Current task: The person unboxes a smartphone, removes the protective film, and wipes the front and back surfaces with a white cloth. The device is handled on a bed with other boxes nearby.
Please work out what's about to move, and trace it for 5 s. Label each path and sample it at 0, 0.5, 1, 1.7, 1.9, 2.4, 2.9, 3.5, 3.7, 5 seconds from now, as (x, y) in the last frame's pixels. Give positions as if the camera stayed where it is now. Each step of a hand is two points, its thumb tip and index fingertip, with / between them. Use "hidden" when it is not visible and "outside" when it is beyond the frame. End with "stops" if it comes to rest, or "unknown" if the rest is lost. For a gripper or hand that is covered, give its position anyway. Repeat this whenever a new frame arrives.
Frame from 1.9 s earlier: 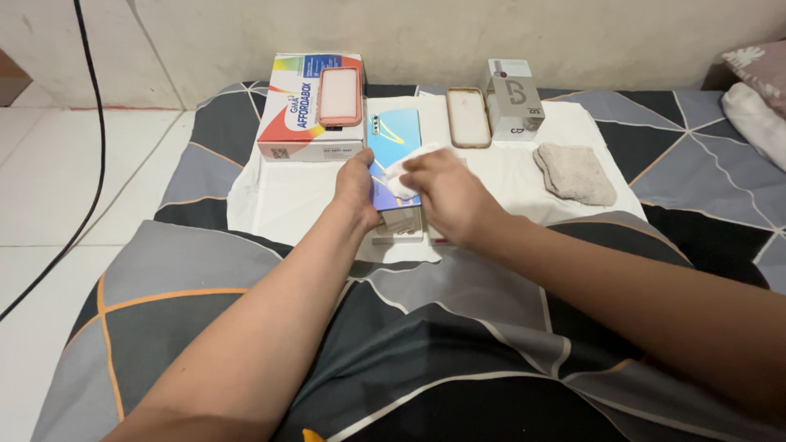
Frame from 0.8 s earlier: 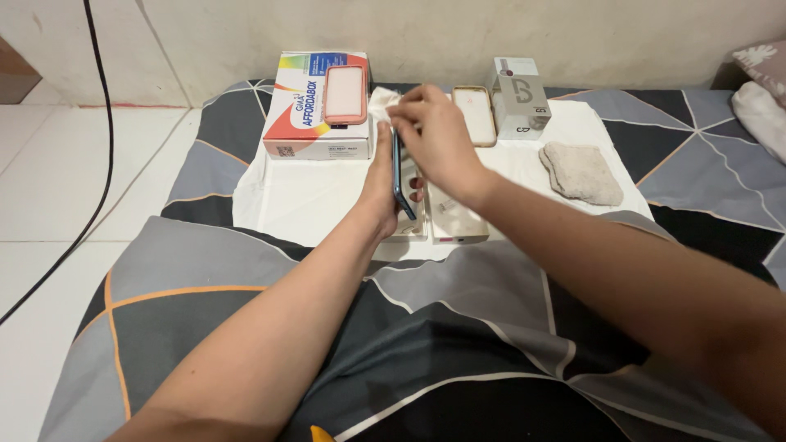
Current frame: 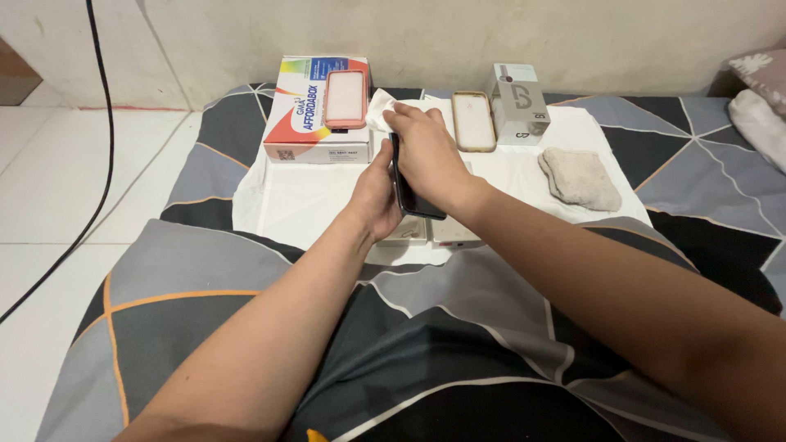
white wiping cloth: (381, 110) (414, 131) (401, 127) (399, 135) (403, 138) (399, 130) (405, 147) (392, 160) (383, 133) (418, 168)
left hand: (384, 143)/(420, 150) (385, 156)/(413, 159) (383, 152)/(405, 151) (381, 155)/(399, 153) (382, 154)/(402, 154) (386, 159)/(408, 158) (380, 153)/(400, 153) (379, 155)/(399, 152) (377, 153)/(401, 155) (373, 153)/(400, 161)
right hand: (405, 142)/(386, 113) (445, 159)/(420, 131) (430, 162)/(406, 128) (428, 173)/(402, 135) (432, 177)/(408, 139) (424, 166)/(400, 127) (426, 191)/(397, 151) (421, 199)/(390, 164) (410, 154)/(388, 139) (427, 186)/(425, 180)

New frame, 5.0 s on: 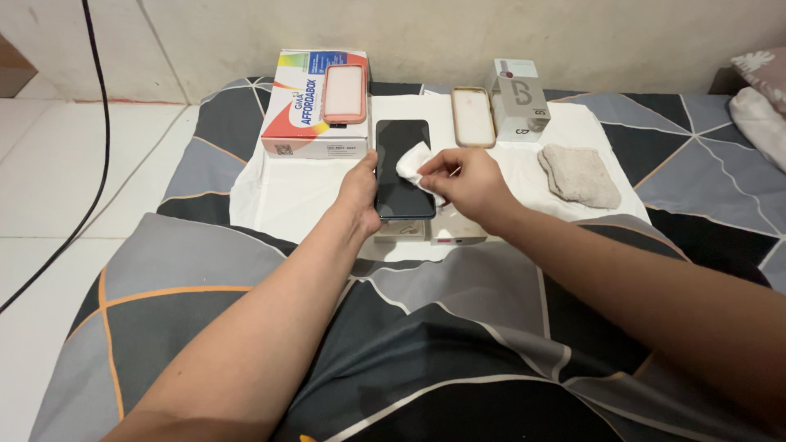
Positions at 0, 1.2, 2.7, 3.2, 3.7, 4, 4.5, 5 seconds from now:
white wiping cloth: (416, 166) (389, 165) (405, 187) (387, 198) (386, 175) (378, 159) (395, 128) (381, 124)
left hand: (372, 151)/(399, 158) (373, 152)/(398, 159) (376, 144)/(400, 143) (374, 149)/(401, 155) (370, 149)/(401, 162) (343, 141)/(398, 151) stops
right hand: (426, 184)/(424, 178) (395, 180)/(396, 170) (419, 198)/(413, 194) (400, 207)/(393, 204) (399, 187)/(387, 173) (392, 170)/(384, 158) (411, 134)/(402, 124) (396, 134)/(388, 123)

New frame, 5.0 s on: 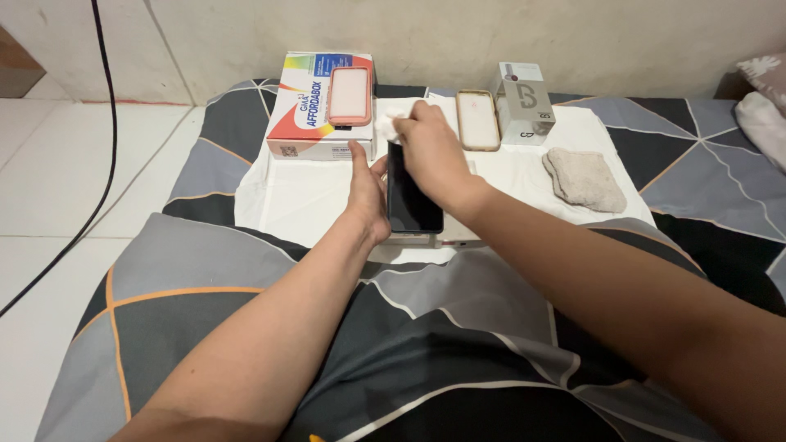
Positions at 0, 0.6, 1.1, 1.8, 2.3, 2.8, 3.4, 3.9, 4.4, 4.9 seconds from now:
white wiping cloth: (388, 125) (414, 125) (382, 131) (385, 130) (384, 185) (390, 132) (385, 163) (383, 157) (403, 121) (395, 129)
right hand: (403, 136)/(396, 125) (429, 135)/(422, 126) (397, 137)/(389, 129) (399, 138)/(393, 132) (396, 203)/(396, 200) (404, 140)/(403, 139) (405, 170)/(397, 164) (403, 174)/(389, 159) (423, 134)/(412, 121) (412, 144)/(401, 133)

